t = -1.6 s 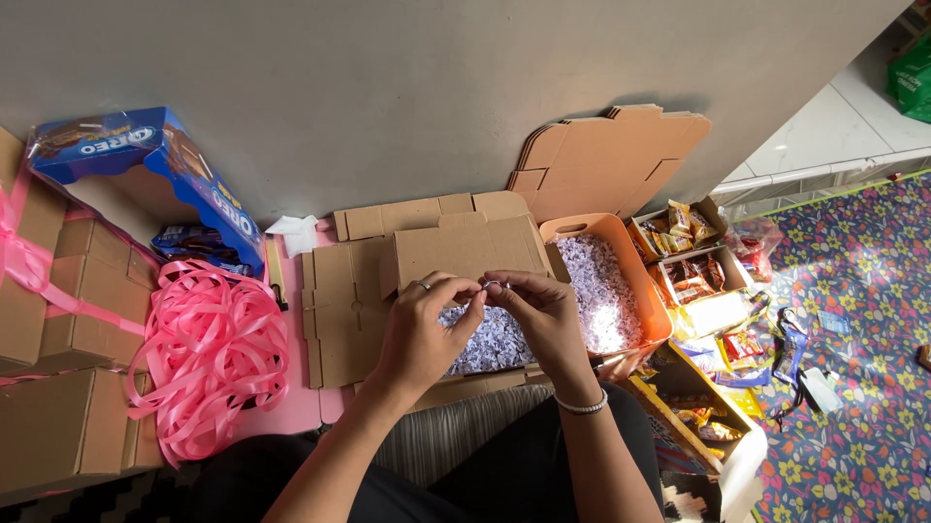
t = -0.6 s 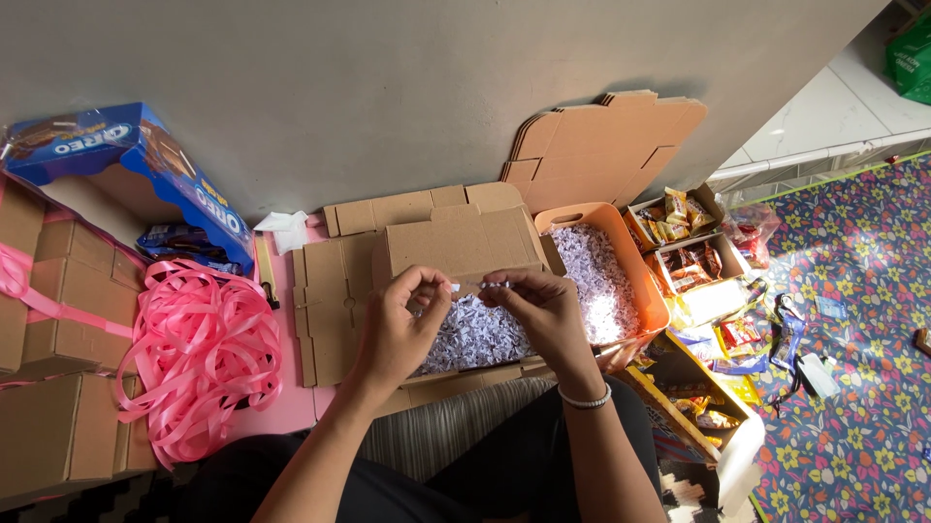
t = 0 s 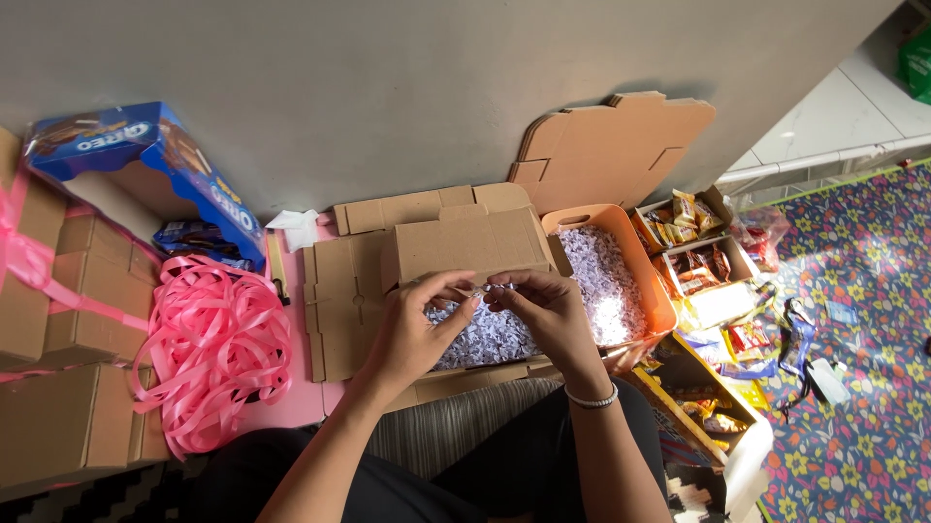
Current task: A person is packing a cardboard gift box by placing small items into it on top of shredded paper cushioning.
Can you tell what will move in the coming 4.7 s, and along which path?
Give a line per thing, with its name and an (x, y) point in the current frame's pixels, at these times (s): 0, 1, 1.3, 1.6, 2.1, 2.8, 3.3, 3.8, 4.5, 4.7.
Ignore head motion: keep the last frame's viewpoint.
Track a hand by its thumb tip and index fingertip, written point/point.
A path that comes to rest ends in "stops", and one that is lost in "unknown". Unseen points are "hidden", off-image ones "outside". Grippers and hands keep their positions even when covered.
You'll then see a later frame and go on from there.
left hand: (477, 304)/(478, 279) (460, 302)/(467, 297) (455, 307)/(459, 310) (458, 304)/(457, 309) (477, 308)/(471, 303) (464, 299)/(465, 289) (472, 298)/(478, 288) (463, 303)/(467, 291) (472, 301)/(473, 293) (482, 300)/(479, 290)
right hand: (494, 292)/(490, 280) (476, 298)/(471, 292) (480, 301)/(473, 290) (485, 302)/(478, 289) (482, 302)/(467, 295) (479, 298)/(467, 290) (495, 288)/(480, 278) (508, 282)/(494, 273) (506, 279)/(487, 270) (502, 283)/(481, 274)

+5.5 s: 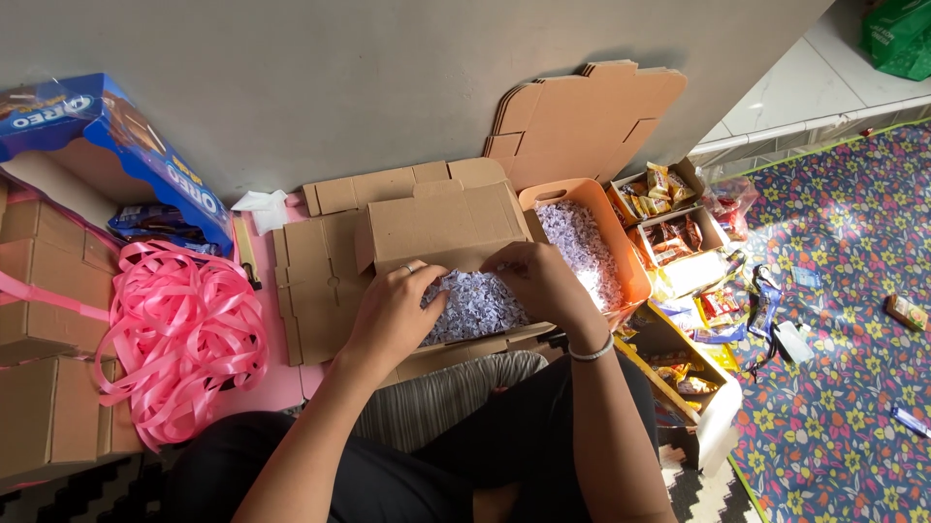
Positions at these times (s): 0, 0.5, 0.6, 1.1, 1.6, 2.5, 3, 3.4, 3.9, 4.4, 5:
pinch of white shredded paper: hidden hidden hidden hidden hidden hidden hidden (586, 249) (605, 240) (525, 252) (499, 281)
left hand: (443, 293)/(446, 273) (443, 293)/(443, 280) (443, 292)/(443, 280) (438, 292)/(439, 282) (425, 300)/(428, 300) (433, 307)/(436, 295) (434, 306)/(439, 295) (434, 307)/(439, 299) (440, 305)/(440, 302) (427, 308)/(429, 295) (436, 316)/(433, 310)
right hand: (499, 273)/(486, 271) (493, 289)/(483, 288) (487, 291)/(484, 291) (499, 289)/(491, 283) (588, 230)/(584, 231) (572, 259)/(565, 254) (562, 245)/(559, 249) (591, 246)/(587, 241) (611, 223)/(605, 228) (520, 255)/(509, 260) (494, 289)/(487, 288)

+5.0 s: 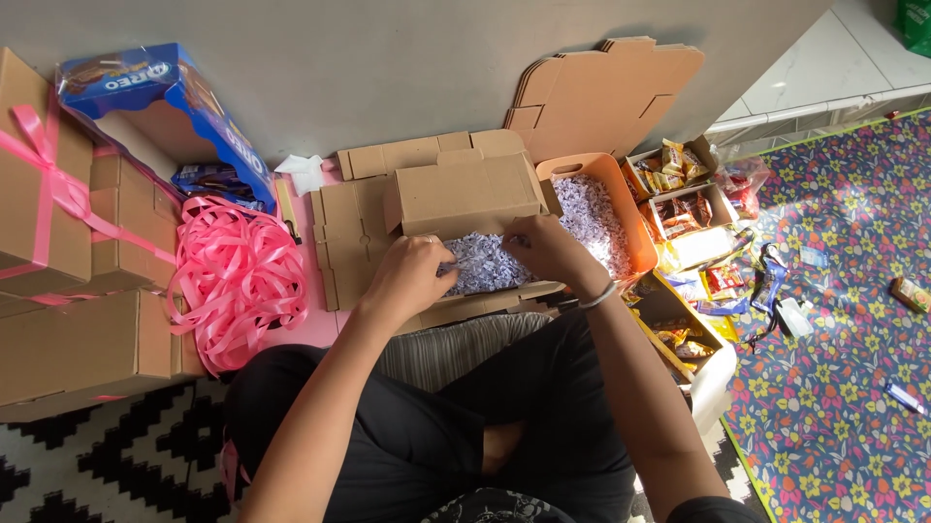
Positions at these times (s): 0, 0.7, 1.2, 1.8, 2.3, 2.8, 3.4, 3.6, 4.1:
pinch of white shredded paper: (515, 241) (516, 229) (481, 238) (485, 219) (481, 218) (503, 217) (491, 221) (493, 222) (507, 217)
left hand: (456, 269)/(452, 265) (469, 240)/(474, 228) (475, 235)/(479, 231) (488, 242)/(483, 218) (481, 226)/(474, 207) (476, 244)/(489, 226) (495, 236)/(488, 219) (489, 226)/(490, 225) (506, 236)/(500, 222)
right hand: (510, 248)/(503, 248) (514, 237)/(510, 244) (490, 251)/(480, 243) (491, 211)/(482, 206) (479, 214)/(479, 221) (511, 205)/(499, 218) (496, 222)/(497, 219) (501, 220)/(497, 219) (523, 213)/(510, 204)

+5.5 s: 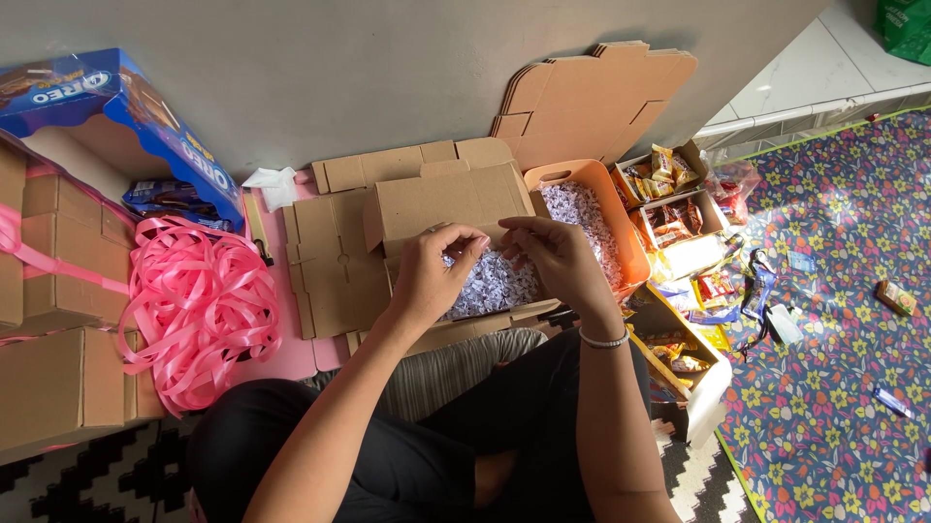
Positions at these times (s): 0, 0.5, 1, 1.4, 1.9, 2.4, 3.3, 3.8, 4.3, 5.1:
pinch of white shredded paper: hidden hidden hidden hidden hidden (587, 227) (602, 217) (515, 243) (513, 242) (498, 257)
left hand: (483, 243)/(487, 239) (496, 259)/(502, 255) (493, 257)/(501, 242) (494, 278)/(504, 266) (499, 277)/(503, 269) (491, 278)/(496, 268) (484, 274)/(490, 265) (474, 252)/(478, 242) (465, 258)/(468, 247) (439, 286)/(439, 282)
right hand: (520, 236)/(503, 227) (522, 234)/(508, 225) (524, 240)/(505, 234) (591, 204)/(583, 182) (561, 235)/(565, 223) (580, 233)/(584, 228) (613, 198)/(601, 207) (518, 248)/(521, 250) (524, 243)/(512, 243) (502, 266)/(494, 262)

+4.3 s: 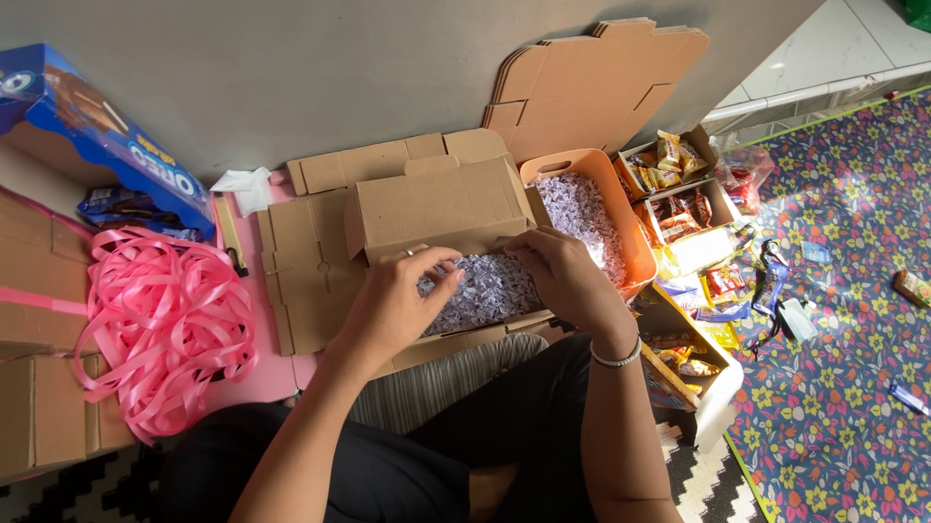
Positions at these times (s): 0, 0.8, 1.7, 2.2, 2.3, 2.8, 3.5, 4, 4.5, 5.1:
pinch of white shredded paper: (509, 253) (493, 268) hidden hidden hidden hidden hidden hidden hidden hidden
white shredded paper cushioning: (479, 292) (464, 296) (482, 287) (486, 289) (489, 287) (494, 284) (499, 293) (477, 289) (488, 286) (462, 294)
left hand: (455, 274)/(459, 261) (430, 301)/(431, 295) (457, 286)/(457, 280) (457, 261)/(464, 261) (461, 262)/(469, 264) (469, 255)/(464, 264) (528, 219)/(525, 219) (449, 283)/(452, 271) (469, 293)/(468, 269) (435, 310)/(443, 278)
right hand: (520, 254)/(508, 253) (497, 278)/(489, 273) (517, 271)/(509, 265) (527, 269)/(516, 263) (529, 266)/(520, 260) (539, 276)/(529, 266) (542, 261)/(533, 248) (525, 250)/(521, 241) (538, 242)/(531, 228) (490, 279)/(488, 279)

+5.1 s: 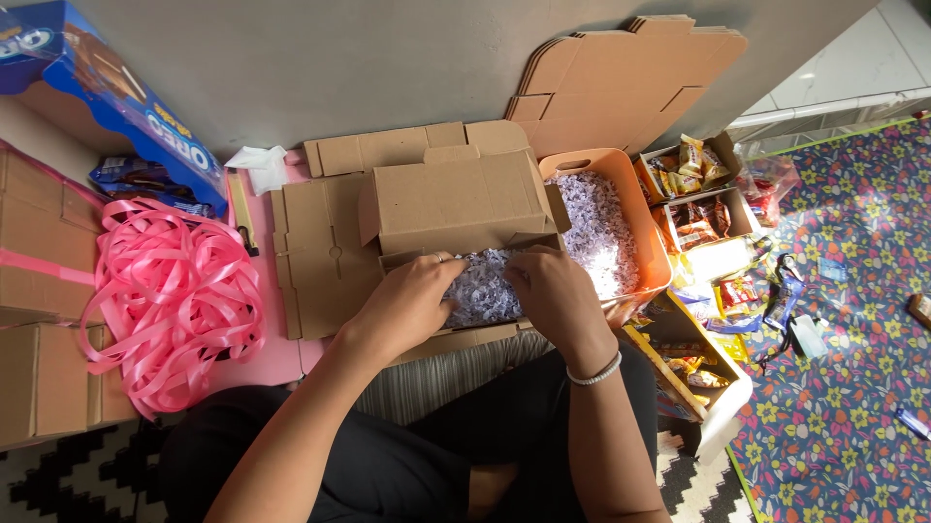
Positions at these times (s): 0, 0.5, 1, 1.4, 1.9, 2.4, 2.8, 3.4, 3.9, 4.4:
white shredded paper cushioning: (482, 289) (462, 291) (454, 288) (452, 289) (452, 288) (446, 291) (441, 296) (450, 293) (445, 296) (450, 300)
left hand: (454, 304)/(464, 272) (422, 283)/(432, 276) (413, 297)/(411, 297) (404, 299)/(405, 295) (427, 288)/(425, 285) (424, 276)/(425, 290) (411, 281)/(418, 291) (389, 290)/(398, 293) (407, 288)/(407, 290) (431, 272)/(443, 278)
right hand: (512, 276)/(509, 276) (483, 290)/(481, 267) (447, 301)/(437, 304) (437, 305)/(441, 306) (453, 289)/(450, 291) (455, 281)/(447, 281) (448, 290)/(444, 269) (481, 279)/(477, 268) (475, 278)/(469, 267) (458, 274)/(459, 265)

